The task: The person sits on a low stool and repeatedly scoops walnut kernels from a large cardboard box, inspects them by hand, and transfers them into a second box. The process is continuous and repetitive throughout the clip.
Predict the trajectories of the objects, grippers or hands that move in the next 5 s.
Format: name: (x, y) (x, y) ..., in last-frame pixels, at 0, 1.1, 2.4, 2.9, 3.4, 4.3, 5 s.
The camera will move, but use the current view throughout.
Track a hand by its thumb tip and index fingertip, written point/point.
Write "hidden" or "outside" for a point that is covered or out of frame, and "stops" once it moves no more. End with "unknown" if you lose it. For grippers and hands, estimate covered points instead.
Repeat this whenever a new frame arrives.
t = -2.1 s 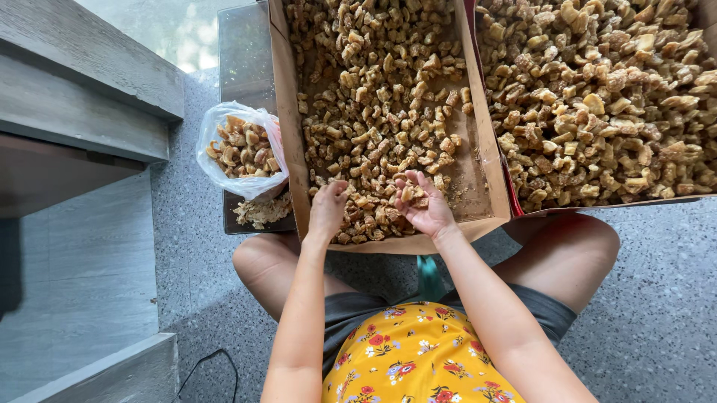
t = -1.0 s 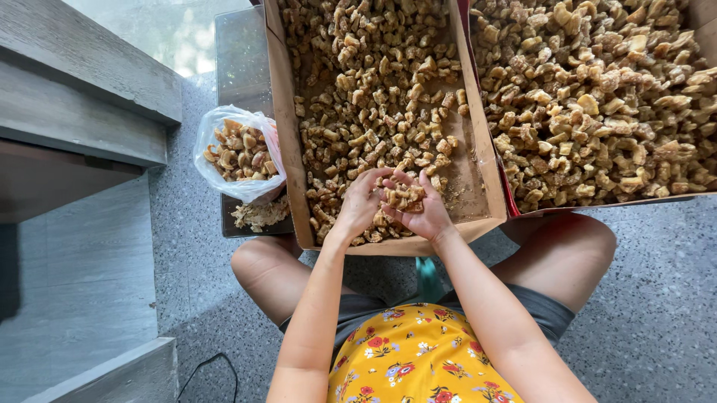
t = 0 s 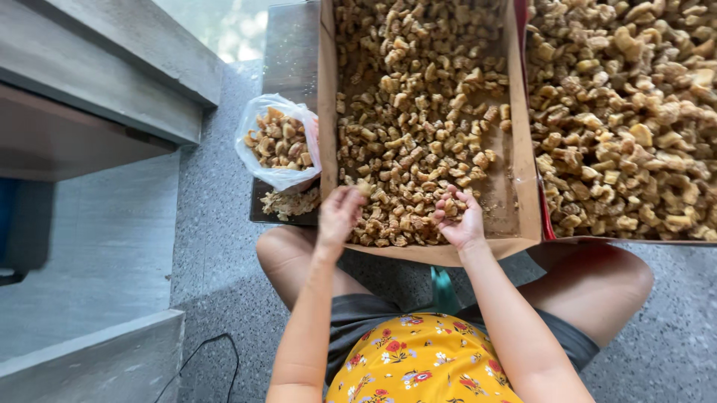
handful of walnut kernels: (453, 207) (452, 202) (452, 209) (463, 205) (464, 194) (454, 185) (458, 197)
left hand: (356, 193)/(361, 190) (375, 187)/(372, 172) (433, 194)/(439, 188) (409, 166)/(417, 160) (420, 189)/(423, 159) (401, 167)/(412, 180) (394, 200)/(390, 184)
right hand: (458, 188)/(450, 182) (473, 178)/(454, 176) (472, 181)/(443, 184) (476, 179)/(461, 177) (485, 172)/(472, 168) (482, 165)/(462, 159) (483, 172)/(459, 175)

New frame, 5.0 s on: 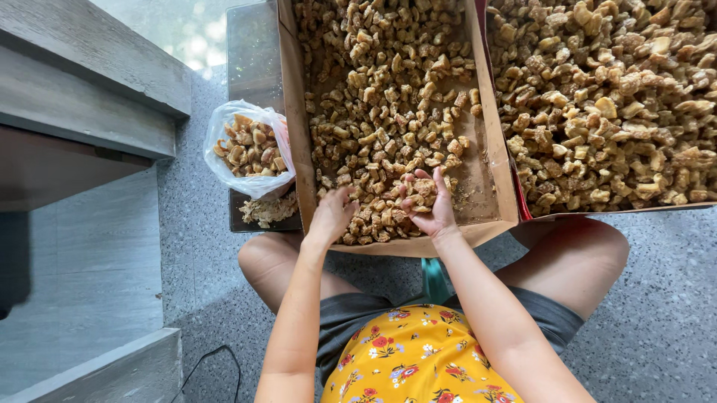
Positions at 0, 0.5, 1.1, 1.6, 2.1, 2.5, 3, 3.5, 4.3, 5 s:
handful of walnut kernels: (420, 194) (417, 198) (413, 197) (414, 194) (418, 195) (423, 189) (589, 50) hidden hidden hidden
handful of walnut kernels: hidden hidden hidden hidden hidden hidden hidden hidden (447, 183) (409, 191)
left hand: (358, 203)/(354, 187) (355, 216)/(355, 207) (379, 181)/(387, 175) (383, 170)/(391, 171) (386, 176)/(396, 174) (356, 203)/(357, 192) (340, 192)/(346, 179) (371, 200)/(373, 183) (401, 216)/(406, 199) (383, 190)/(388, 185)
right hand: (441, 166)/(418, 172) (436, 170)/(417, 167) (433, 171)/(405, 168) (438, 169)/(412, 166) (440, 168)/(413, 167) (451, 160)/(423, 160) (646, 29)/(597, 27) (466, 131)/(464, 132) (457, 168)/(454, 166) (423, 166)/(407, 170)

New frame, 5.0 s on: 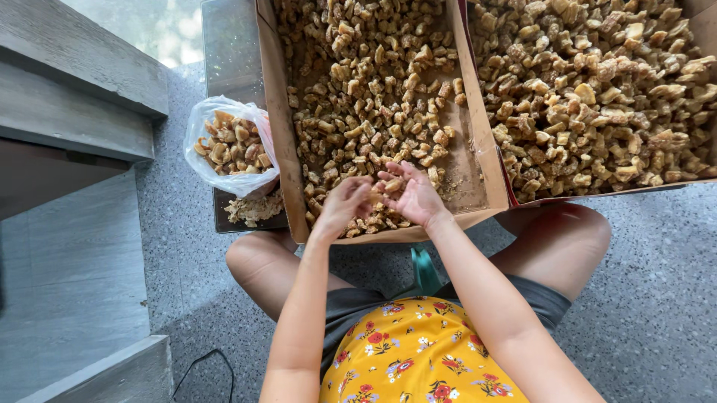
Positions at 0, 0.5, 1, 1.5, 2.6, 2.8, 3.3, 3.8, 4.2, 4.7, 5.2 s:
handful of walnut kernels: (393, 187) (424, 183) (425, 185) (432, 180) (418, 182) (417, 180) (413, 178) (468, 133) hidden hidden hidden
left hand: (368, 186)/(372, 181) (382, 203)/(380, 199) (395, 179)/(397, 164) (379, 192)/(380, 182) (357, 201)/(358, 186) (343, 194)/(349, 181) (394, 173)/(394, 148) (342, 189)/(339, 177) (305, 179)/(296, 165) (359, 189)/(345, 166) (364, 187)/(356, 169)
right hand: (406, 162)/(390, 166) (425, 161)/(424, 150) (436, 152)/(422, 153) (449, 151)/(434, 149) (436, 154)/(415, 158) (436, 154)/(413, 157) (433, 150)/(406, 150) (490, 104)/(471, 111) (586, 43)/(600, 29) (419, 143)/(414, 145) (427, 157)/(422, 158)

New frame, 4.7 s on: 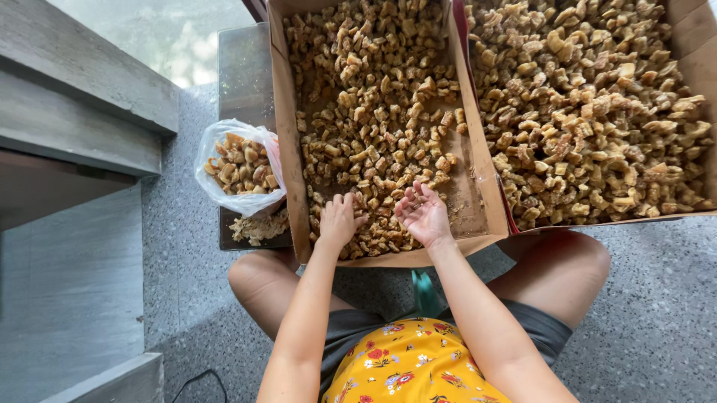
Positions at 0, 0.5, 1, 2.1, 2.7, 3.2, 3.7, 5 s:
handful of walnut kernels: hidden hidden hidden (419, 212) (422, 222) (443, 235) (437, 228) (407, 213)
left hand: (365, 220)/(352, 198) (371, 218)/(364, 201) (368, 211)/(371, 203) (354, 239)/(356, 228) (362, 243)/(361, 234) (330, 239)/(326, 225) (368, 271)/(331, 230) (385, 212)/(388, 200)
right hand: (423, 181)/(418, 182) (431, 193)/(426, 193) (427, 195)/(419, 193) (436, 189)/(412, 188) (446, 199)/(420, 198) (461, 204)/(439, 213) (457, 203)/(432, 204) (420, 196)/(405, 194)

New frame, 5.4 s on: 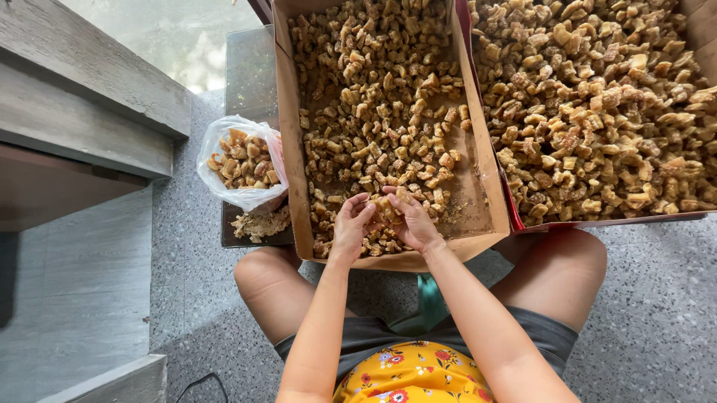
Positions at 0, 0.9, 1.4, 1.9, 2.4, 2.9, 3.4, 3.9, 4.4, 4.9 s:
handful of walnut kernels: (391, 208) (398, 204) (408, 209) (413, 202) (409, 206) (407, 209) (406, 200) (522, 106) hidden hidden
left hand: (370, 203)/(369, 196) (367, 201)/(370, 195) (396, 195)/(406, 186) (344, 209)/(345, 197) (353, 207)/(355, 199) (392, 205)/(410, 193) (343, 224)/(346, 211) (335, 214)/(336, 204) (318, 207)/(303, 192) (341, 123)/(321, 98)
right hand: (393, 192)/(382, 188) (407, 185)/(394, 182) (427, 178)/(393, 183) (433, 180)/(414, 176) (427, 184)/(409, 178) (420, 184)/(397, 177) (420, 179)/(404, 173) (555, 74)/(539, 79) (493, 106)/(487, 106) (428, 146)/(420, 144)

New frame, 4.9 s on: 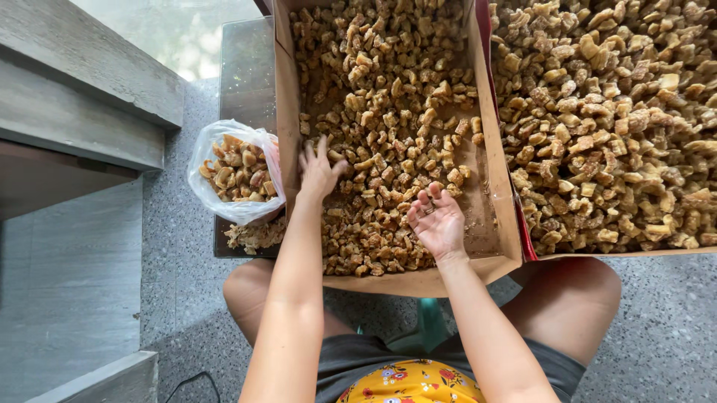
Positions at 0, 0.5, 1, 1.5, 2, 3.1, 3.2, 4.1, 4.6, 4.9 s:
handful of walnut kernels: hidden hidden (421, 251) (422, 252) (425, 257) (427, 251) (431, 250) (424, 250) (429, 247) (548, 204)
left hand: (346, 157)/(325, 128) (360, 221)/(370, 214) (409, 267)/(407, 223) (398, 241)/(398, 229) (405, 236)/(412, 224) (402, 232)/(411, 235) (413, 239)/(417, 233) (397, 241)/(395, 237) (358, 263)/(356, 254) (325, 250)/(321, 239)
right hand: (443, 191)/(434, 188) (443, 204)/(434, 200) (439, 220)/(409, 221) (443, 227)/(415, 225) (447, 225)/(412, 228) (441, 226)/(426, 231) (444, 226)/(427, 230) (444, 227)/(423, 226) (439, 225)/(424, 219) (573, 195)/(573, 187)

